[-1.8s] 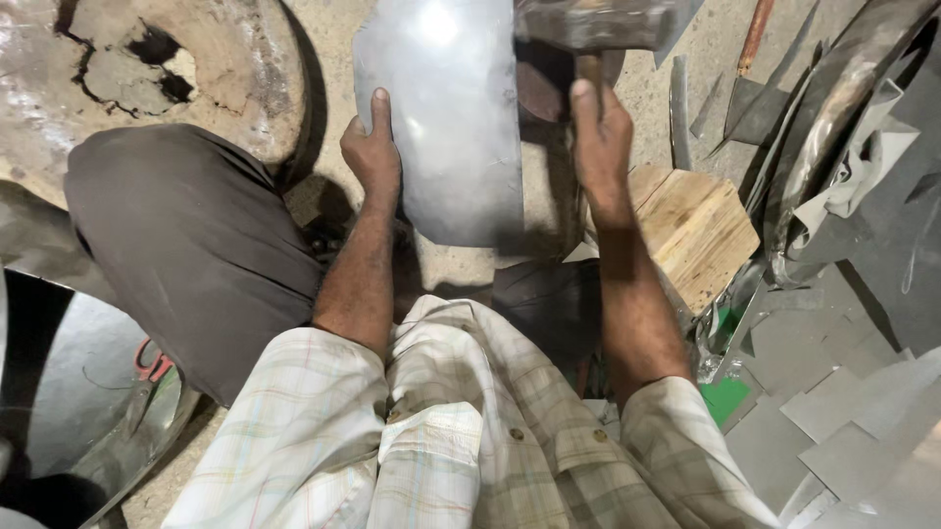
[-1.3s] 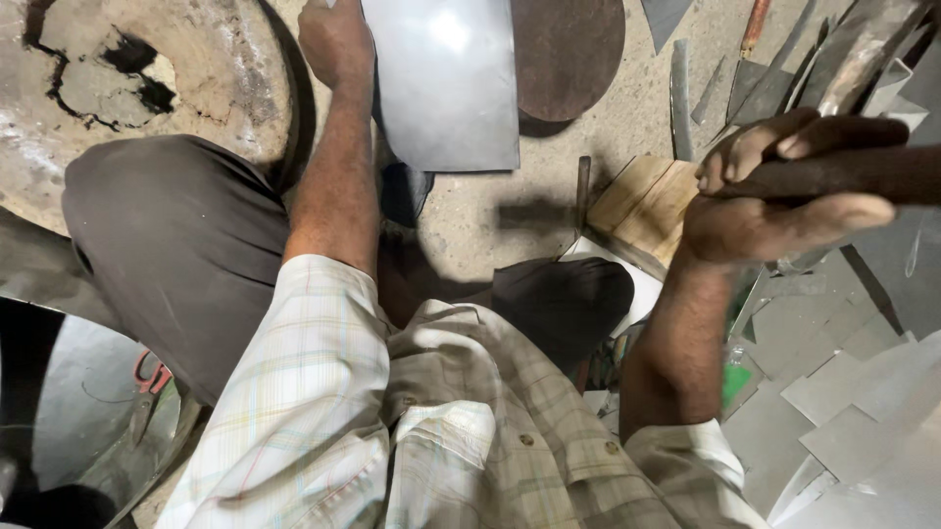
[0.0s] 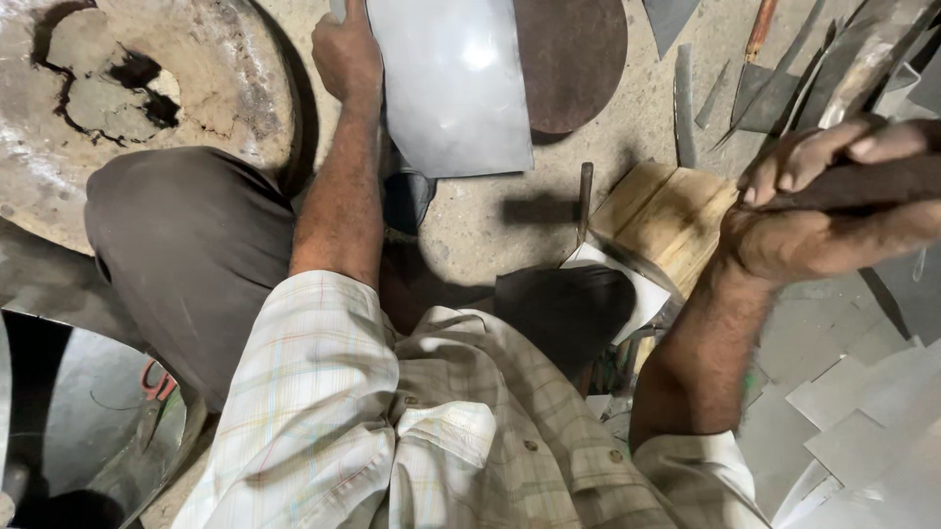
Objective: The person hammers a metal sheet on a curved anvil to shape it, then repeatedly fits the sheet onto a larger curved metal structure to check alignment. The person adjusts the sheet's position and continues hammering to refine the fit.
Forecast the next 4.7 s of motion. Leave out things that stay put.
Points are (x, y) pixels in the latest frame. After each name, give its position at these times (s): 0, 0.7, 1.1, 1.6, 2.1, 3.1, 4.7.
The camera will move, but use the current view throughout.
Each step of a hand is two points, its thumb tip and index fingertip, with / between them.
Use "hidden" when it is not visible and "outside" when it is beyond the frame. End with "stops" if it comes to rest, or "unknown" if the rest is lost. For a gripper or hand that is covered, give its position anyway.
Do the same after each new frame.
curved silver metal sheet: (456, 66) (461, 79) (451, 85) (436, 86) (447, 102) (483, 87) outside
wooden-handled hammer: (890, 181) (868, 172) (689, 60) (628, 58) (606, 43) (707, 115) hidden
left hand: outside/(358, 27) outside/(373, 61) outside/(344, 36) (354, 18)/(359, 80) (371, 55)/(376, 113) (391, 25)/(409, 67) outside
right hand: (910, 229)/(836, 147) (792, 202)/(747, 140) (690, 121)/(635, 135) (647, 105)/(612, 132) (616, 83)/(586, 111) (638, 121)/(656, 95) (220, 264)/(191, 208)

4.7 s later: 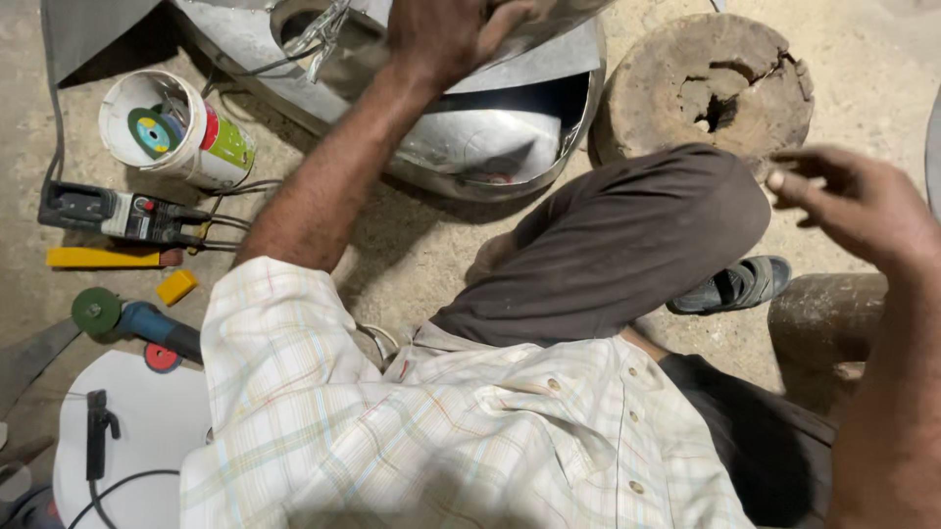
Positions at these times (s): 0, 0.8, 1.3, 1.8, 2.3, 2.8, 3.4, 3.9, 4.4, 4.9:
curved silver metal sheet: (529, 18) (465, 130) (464, 137) (459, 131) (454, 114) (532, 140) (499, 147) (500, 152) (494, 148) (504, 153)
left hand: (524, 12)/(488, 15) (497, 207)/(492, 187) (362, 102)/(335, 93) (350, 104)/(362, 124) (341, 93)/(350, 110) (426, 101)/(407, 122) (398, 121)/(389, 135) (403, 119)/(385, 137) (401, 122)/(379, 141) (410, 118)/(386, 144)
right hand: (780, 185)/(781, 166) (614, 167)/(622, 166) (572, 116)/(595, 89) (566, 115)/(587, 103) (555, 100)/(562, 108) (624, 136)/(628, 148) (590, 137)/(607, 115) (593, 144)/(611, 127) (582, 141)/(594, 125) (592, 154)/(602, 140)

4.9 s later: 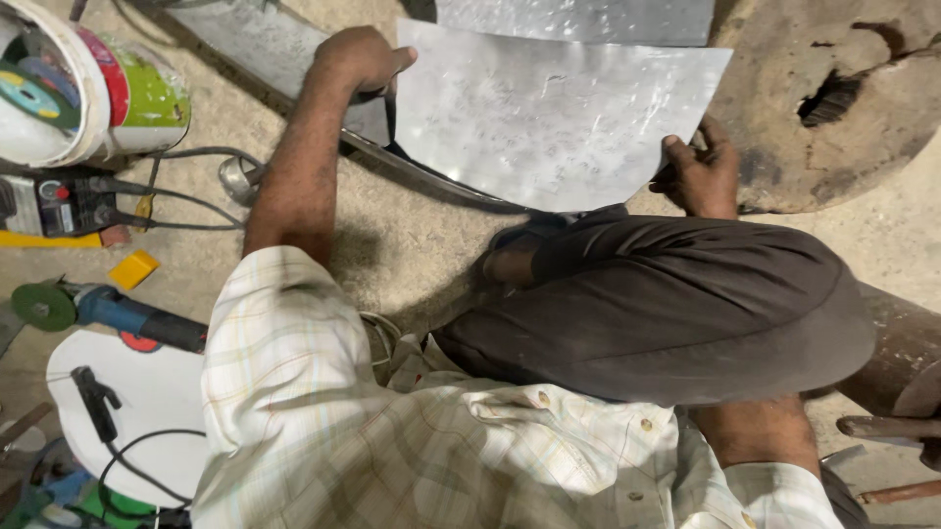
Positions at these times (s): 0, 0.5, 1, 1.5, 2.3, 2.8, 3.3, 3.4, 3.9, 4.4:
curved silver metal sheet: (550, 121) (525, 112) (809, 96) outside (903, 260) outside outside (928, 333) (898, 327) (901, 333)
wooden-handled hammer: (903, 428) (903, 428) (903, 428) (903, 428) (916, 415) (852, 436) (773, 439) (778, 461) (774, 472) outside
left hand: (420, 52)/(387, 88) (412, 52)/(368, 71) outside outside (779, 249)/(827, 247) outside (851, 292)/(881, 344) (787, 254)/(816, 304) (912, 262)/(830, 235) outside/(919, 227)
right hand: (669, 139)/(684, 111) (650, 132)/(665, 104) (917, 211)/outside outside (879, 376)/(836, 354) (782, 412)/(780, 404) (708, 412)/(709, 411) (708, 433)/(709, 432) (706, 442)/(705, 443) outside/(791, 525)

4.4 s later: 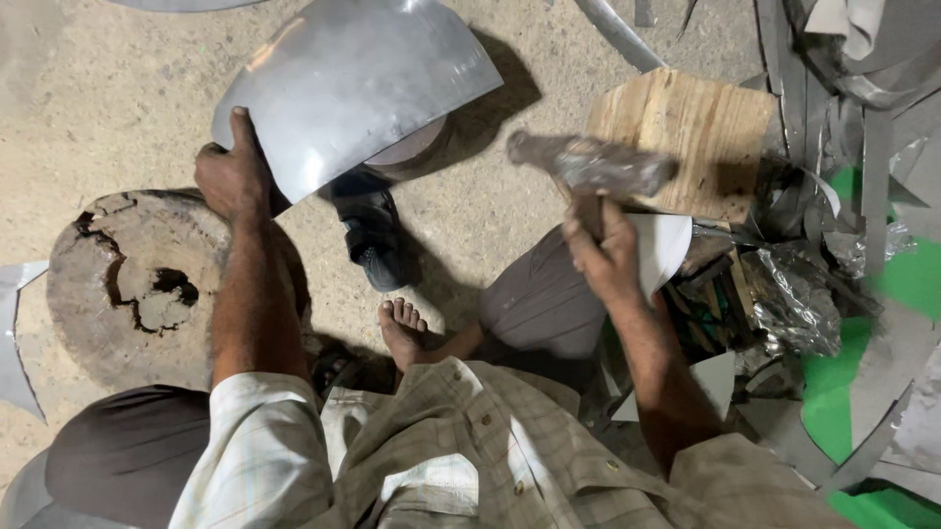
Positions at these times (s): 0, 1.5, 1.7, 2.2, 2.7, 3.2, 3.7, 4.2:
curved silver metal sheet: (356, 88) (400, 104) (400, 105) (402, 95) (389, 74) (376, 102) (386, 90) (370, 92)
wooden-handled hammer: (591, 179) (731, 20) (758, 42) (672, 30) (520, 109) (521, 111) (553, 101) (442, 100)
left hand: (241, 104)/(238, 147) (261, 72)/(264, 122) (263, 69)/(267, 123) (238, 67)/(268, 122) (218, 52)/(255, 100) (213, 84)/(245, 137) (265, 85)/(255, 131) (246, 98)/(259, 146)
right hand: (569, 219)/(568, 214) (743, 86)/(682, 102) (798, 87)/(725, 54) (701, 85)/(654, 103) (533, 148)/(526, 164) (541, 150)/(530, 149) (564, 143)/(551, 157) (508, 117)/(500, 124)

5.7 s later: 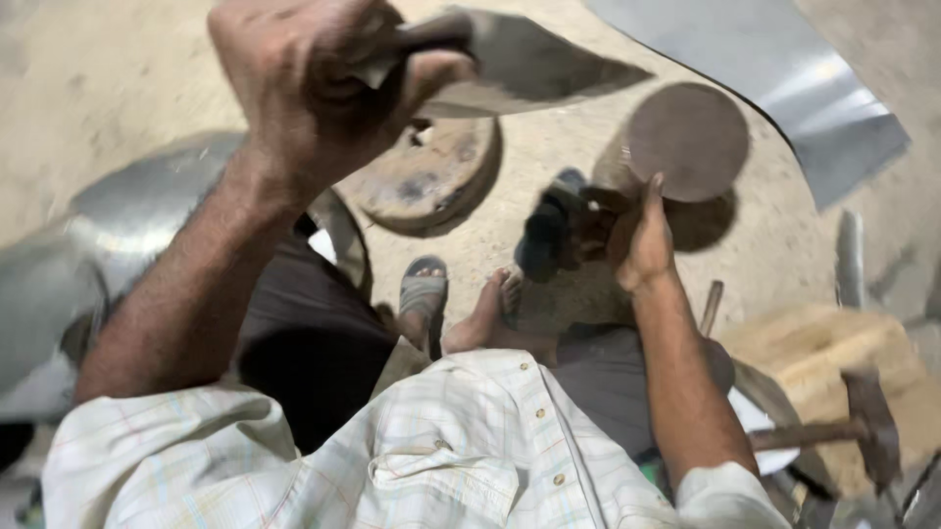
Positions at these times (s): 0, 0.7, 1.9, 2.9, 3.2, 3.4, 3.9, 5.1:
curved silver metal sheet: (507, 62) (288, 214) (310, 294) (305, 291) (305, 290) (306, 288) (305, 285) (316, 288)
right hand: (661, 182)/(599, 188) (380, 185)/(378, 168) (356, 270)/(359, 260) (358, 250)/(365, 250) (357, 249)/(363, 253) (361, 249)/(366, 252) (355, 251)/(357, 253) (360, 248)/(365, 252)

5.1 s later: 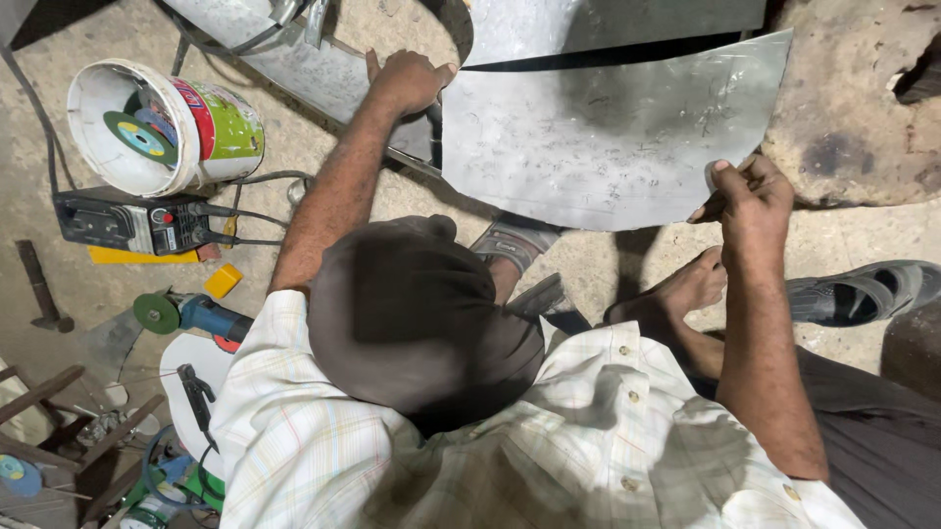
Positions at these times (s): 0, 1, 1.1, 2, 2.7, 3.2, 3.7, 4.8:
curved silver metal sheet: (606, 140) (588, 133) (588, 134) (578, 126) (588, 127) (607, 122) (612, 111) (594, 117)
left hand: (456, 63)/(431, 88) (444, 61)/(440, 54) (444, 62)/(442, 53) (444, 61)/(441, 58) (439, 55)/(434, 54) (416, 42)/(404, 60) (388, 50)/(388, 48) (439, 63)/(400, 52)
right hand: (720, 163)/(716, 172) (692, 160)/(688, 159) (693, 163)/(689, 158) (698, 157)/(694, 153) (690, 153)/(686, 151) (700, 153)/(697, 158) (700, 140)/(701, 133) (675, 146)/(689, 129)

